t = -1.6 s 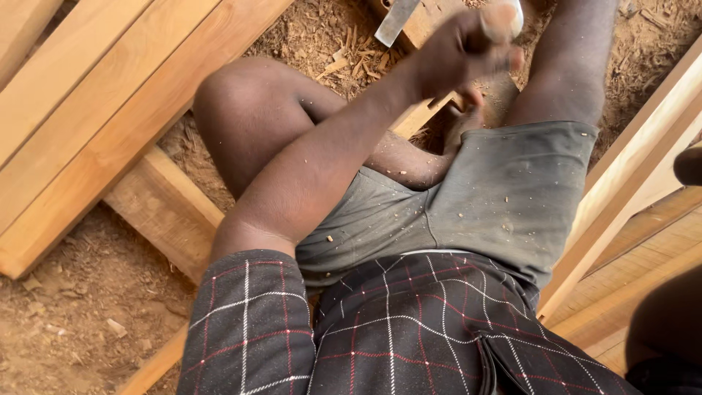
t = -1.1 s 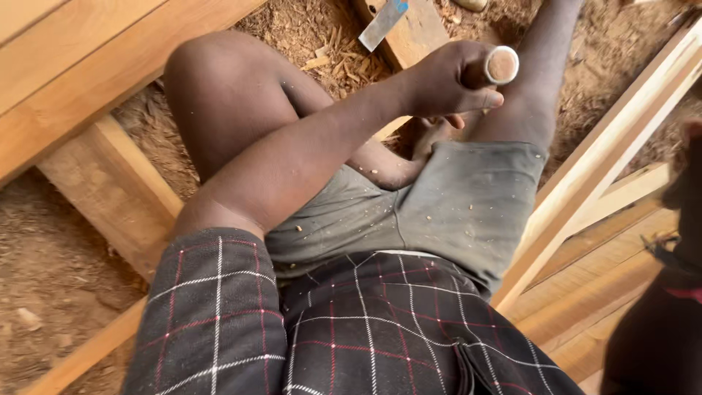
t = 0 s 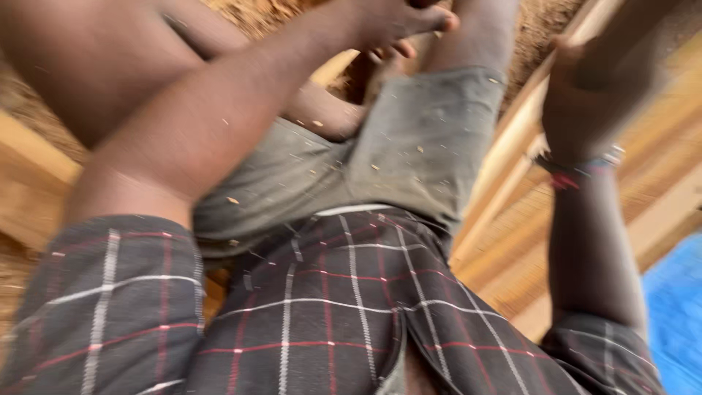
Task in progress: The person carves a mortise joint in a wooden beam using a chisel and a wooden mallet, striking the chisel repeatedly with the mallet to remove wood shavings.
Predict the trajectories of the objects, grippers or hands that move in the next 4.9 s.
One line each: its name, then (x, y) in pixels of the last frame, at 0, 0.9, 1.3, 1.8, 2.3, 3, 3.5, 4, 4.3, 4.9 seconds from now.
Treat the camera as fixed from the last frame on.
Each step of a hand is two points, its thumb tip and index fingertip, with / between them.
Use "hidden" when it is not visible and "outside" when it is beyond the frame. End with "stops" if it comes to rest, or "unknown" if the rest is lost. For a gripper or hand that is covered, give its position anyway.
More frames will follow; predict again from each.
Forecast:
wooden mallet: (631, 38) (464, 21) (463, 7) (484, 12) (505, 28) (493, 60) (493, 36) (595, 39) (648, 23) outside
narrow chisel with metal-ringed wooden handle: hidden hidden hidden (432, 3) outside outside outside outside outside outside
left hand: (449, 29)/(436, 26) (430, 39)/(434, 23) (435, 35)/(436, 19) (432, 33)/outside outside outside outside unknown
right hand: (566, 55)/(589, 57) (507, 68)/(529, 64) (533, 75)/(543, 81) (483, 95)/(510, 78) (492, 89)/(496, 96) (480, 92)/(485, 95) (471, 76)/(477, 82) (519, 85)/(536, 81) (572, 35)/(599, 32) (559, 49)/(576, 42)

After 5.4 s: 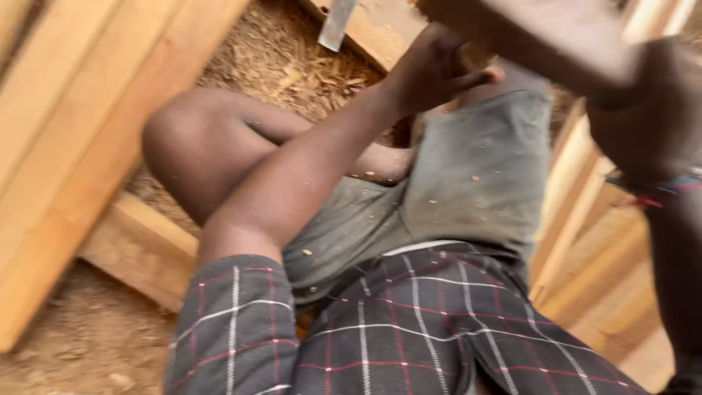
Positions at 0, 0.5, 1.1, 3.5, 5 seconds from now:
wooden mallet: (537, 38) (574, 35) (511, 50) (539, 40) (528, 61)
narrow chisel with metal-ringed wooden handle: (466, 57) (487, 51) hidden (344, 97) (344, 97)
wide chisel with blue-marked blade: (339, 16) (339, 16) (339, 16) outside (456, 3)
left hand: (505, 68)/(487, 37) (495, 74)/(484, 59) (486, 66)/(484, 40) outside (478, 9)/(447, 29)
right hand: (581, 92)/(620, 79) (565, 106)/(607, 103) (536, 114)/(573, 115) (534, 94)/(524, 105) (525, 94)/(516, 107)

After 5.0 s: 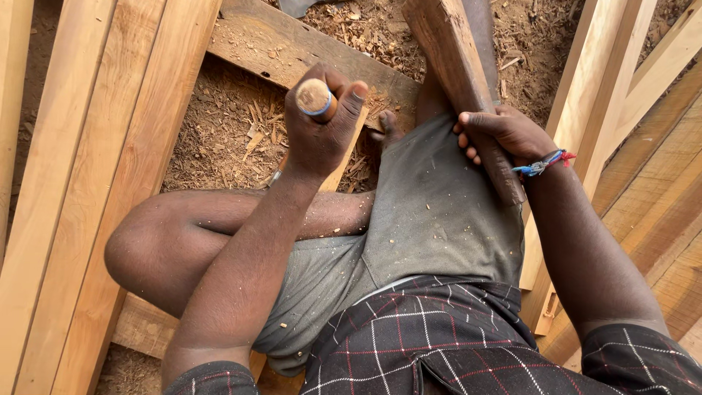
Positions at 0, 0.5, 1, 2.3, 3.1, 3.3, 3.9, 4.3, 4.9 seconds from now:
wooden mallet: (461, 82) (465, 76) (476, 77) (482, 81) (480, 86) (477, 83) (367, 57) (624, 24) outside
wide chisel with blue-marked blade: (318, 105) (314, 109) (325, 95) (320, 99) (317, 94) (315, 96) (315, 99) (315, 102) (273, 108)
left hand: (359, 85)/(340, 105) (353, 85)/(335, 107) (364, 78)/(348, 92) (357, 80)/(339, 101) (356, 75)/(338, 97) (353, 77)/(338, 96) (349, 77)/(344, 104) (360, 79)/(355, 80) (367, 66)/(347, 74)
right hand: (464, 116)/(462, 128) (467, 115)/(463, 127) (470, 130)/(471, 133) (478, 122)/(474, 128) (475, 124)/(473, 129) (469, 131)/(471, 136) (514, 49)/(533, 31) (560, 18)/outside (564, 48)/(608, 28)

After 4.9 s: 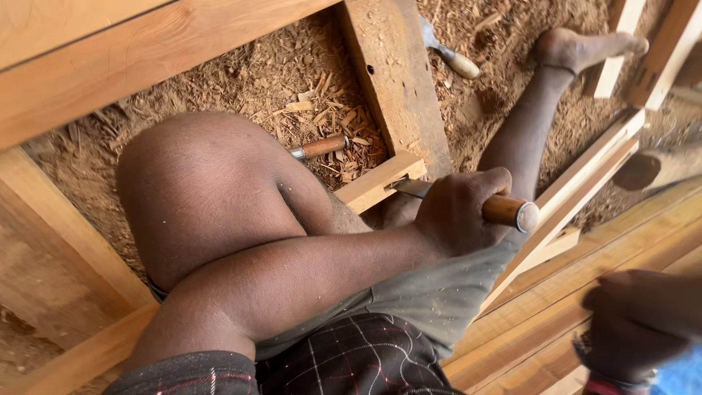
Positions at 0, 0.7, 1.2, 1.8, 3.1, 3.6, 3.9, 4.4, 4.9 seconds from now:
wooden mallet: (664, 302) (638, 259) (585, 222) (673, 306) (522, 219) (499, 207) (488, 212) (495, 224) (504, 206)
wide chisel with blue-marked blade: (472, 203) (473, 223) (473, 210) (473, 217) (445, 240) (478, 157) (485, 173) (461, 171) (461, 185)
left hand: (516, 209)/(497, 199) (504, 236)/(501, 223) (510, 214)/(496, 202) (507, 236)/(491, 226) (454, 261)/(462, 246) (502, 181)/(478, 174) (506, 196)/(481, 187) (488, 187)/(467, 186) (463, 189)/(462, 193)
right hand: (598, 282)/(623, 292) (603, 283)/(630, 301) (594, 282)/(614, 296) (612, 299)/(643, 303) (477, 272)/(497, 265) (461, 255)/(471, 252) (457, 254)/(465, 251) (464, 263)/(479, 251) (557, 262)/(577, 266)

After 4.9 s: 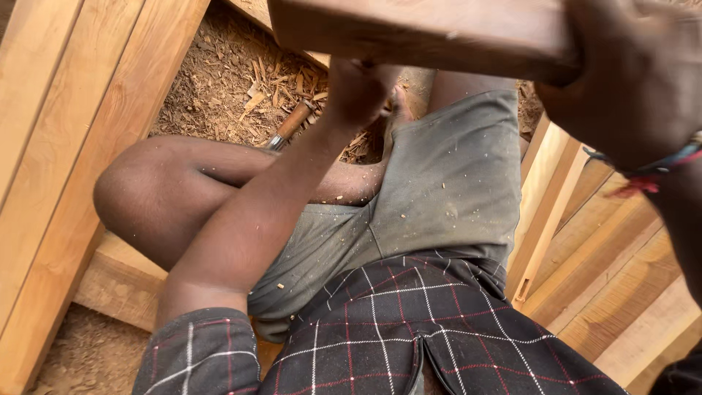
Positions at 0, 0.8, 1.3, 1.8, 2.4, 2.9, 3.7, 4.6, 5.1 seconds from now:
wooden mallet: (439, 35) (687, 25) (679, 61) (694, 46) (682, 99) (508, 63) (504, 25) (486, 69) outside
wide chisel with blue-marked blade: (376, 48) (386, 72) (398, 78) (392, 79) (408, 68) (401, 107) (427, 106) (358, 96) (415, 87)
left hand: (400, 54)/(399, 58) (415, 50)/(398, 54) (434, 63)/(415, 69) (418, 66)/(399, 69) (433, 51)/(416, 52) (425, 108)/(416, 96) (473, 104)/(463, 72) (436, 87)/(437, 81) (459, 73)/(440, 61)
right hand: (557, 52)/(578, 36) (564, 60)/(611, 40) (640, 5)/outside (615, 59)/(631, 63) (637, 64)/(601, 77) (494, 145)/(507, 141) (506, 132)/(506, 131) (546, 101)/(575, 87) (642, 63)/(668, 50)

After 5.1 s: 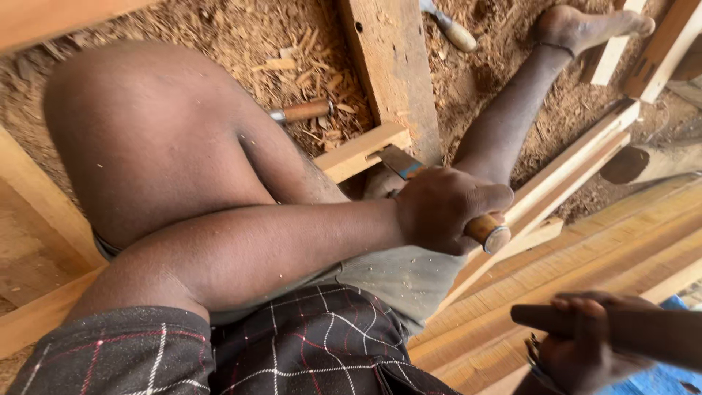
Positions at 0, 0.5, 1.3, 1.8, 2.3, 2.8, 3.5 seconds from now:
wooden mallet: (631, 329) (506, 205) (473, 198) (467, 214) (486, 209) (487, 198) (490, 201)
wide chisel with blue-marked blade: (455, 208) (389, 159) (382, 159) (385, 161) (434, 178) (428, 183) (422, 193)
left hand: (491, 226)/(489, 212) (488, 200)/(474, 185) (480, 189)/(466, 178) (456, 193)/(460, 187) (455, 187)/(444, 184) (459, 182)/(444, 183) (445, 201)/(445, 194)
right hand: (586, 301)/(600, 303) (535, 258)/(558, 268) (499, 263)/(522, 272) (485, 270)/(507, 269) (444, 261)/(461, 247) (448, 240)/(450, 240) (452, 240)/(453, 241)

